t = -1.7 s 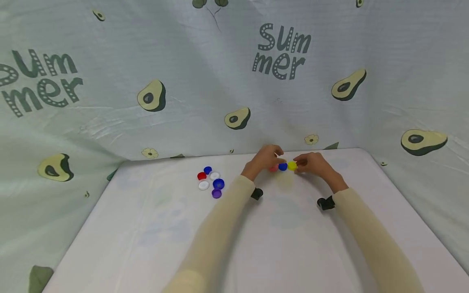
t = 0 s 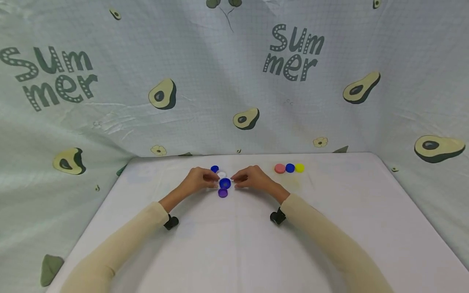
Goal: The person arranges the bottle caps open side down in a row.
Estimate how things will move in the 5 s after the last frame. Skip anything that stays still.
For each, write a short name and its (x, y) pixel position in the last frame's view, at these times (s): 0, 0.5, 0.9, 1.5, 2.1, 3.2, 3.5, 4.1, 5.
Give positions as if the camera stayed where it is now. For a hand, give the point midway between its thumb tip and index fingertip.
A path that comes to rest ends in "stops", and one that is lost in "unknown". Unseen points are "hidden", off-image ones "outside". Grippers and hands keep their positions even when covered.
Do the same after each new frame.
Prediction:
large blue bottle cap: (225, 183) (225, 183) (225, 184) (225, 176) (232, 169) (236, 169) (237, 169) (247, 170) (255, 174)
left hand: (215, 182) (216, 183) (218, 183) (219, 176) (226, 169) (229, 165) (232, 167) (242, 171) (250, 174)
right hand: (230, 183) (227, 182) (226, 183) (226, 177) (233, 169) (237, 170) (238, 170) (246, 172) (255, 174)

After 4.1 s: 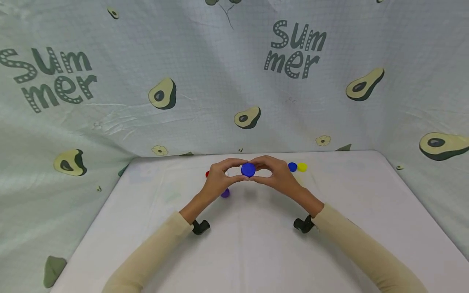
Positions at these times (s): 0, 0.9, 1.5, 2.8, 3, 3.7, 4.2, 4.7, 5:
large blue bottle cap: (248, 169) (257, 173) (260, 174) (283, 173) (284, 173) (304, 170) (311, 158) (312, 161) (312, 162)
left hand: (244, 171) (251, 174) (254, 174) (277, 172) (279, 172) (299, 169) (306, 158) (307, 161) (307, 162)
right hand: (248, 172) (256, 174) (260, 175) (283, 174) (285, 175) (304, 171) (311, 160) stops

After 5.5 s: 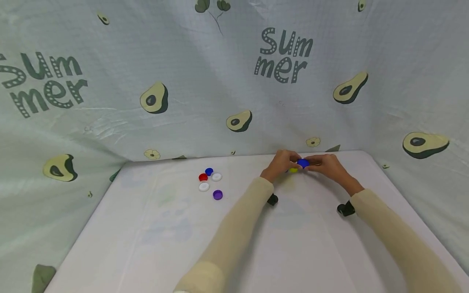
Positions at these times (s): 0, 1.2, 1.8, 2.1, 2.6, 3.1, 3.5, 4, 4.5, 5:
purple bottle cap: (218, 195) (218, 195) (218, 195) (218, 195) (218, 195) (218, 195) (219, 195) (220, 196) (222, 190) (223, 185)
left hand: (299, 163) (299, 171) (274, 166) (241, 175) (203, 189) (211, 190) (214, 195) (216, 196) (218, 190) (219, 185)
right hand: (302, 164) (302, 170) (305, 162) (291, 170) (262, 180) (233, 191) (220, 196) (220, 196) (221, 191) (222, 187)

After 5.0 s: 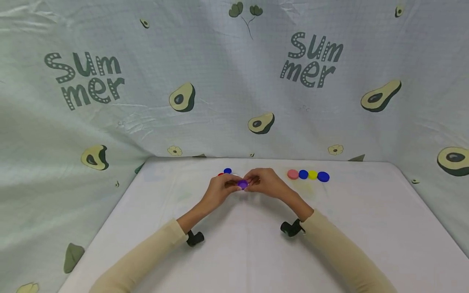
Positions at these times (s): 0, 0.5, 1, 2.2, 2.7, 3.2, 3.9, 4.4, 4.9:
purple bottle cap: (243, 185) (248, 182) (254, 176) (260, 177) (268, 176) (283, 175) (295, 173) (297, 175) (295, 179)
left hand: (239, 184) (244, 181) (250, 178) (255, 176) (264, 178) (280, 175) (290, 173) (292, 175) (290, 179)
right hand: (242, 186) (247, 183) (253, 177) (258, 179) (267, 179) (283, 178) (292, 176) (295, 177) (293, 181)

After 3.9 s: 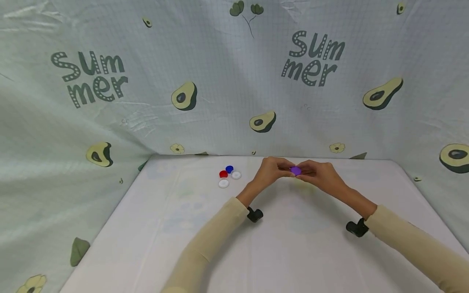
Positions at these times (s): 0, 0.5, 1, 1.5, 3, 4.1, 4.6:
purple bottle cap: (296, 171) (298, 173) (296, 177) (295, 178) hidden (295, 181) (295, 181)
left hand: (292, 171) (294, 173) (291, 177) (290, 179) (240, 174) (216, 183) (217, 185)
right hand: (294, 173) (296, 175) (295, 179) (294, 181) (265, 179) (225, 183) (224, 184)

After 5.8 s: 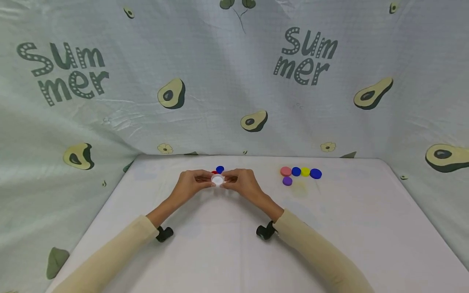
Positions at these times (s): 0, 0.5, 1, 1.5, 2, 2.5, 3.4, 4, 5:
white bottle cap: (218, 180) (221, 182) (228, 185) (239, 185) (247, 179) (252, 177) (278, 172) (290, 170) (298, 170)
left hand: (212, 181) (216, 184) (221, 186) (233, 186) (241, 179) (244, 175) (272, 173) (284, 170) (292, 170)
right hand: (218, 181) (222, 183) (229, 186) (240, 186) (248, 181) (255, 177) (279, 176) (290, 174) (298, 173)

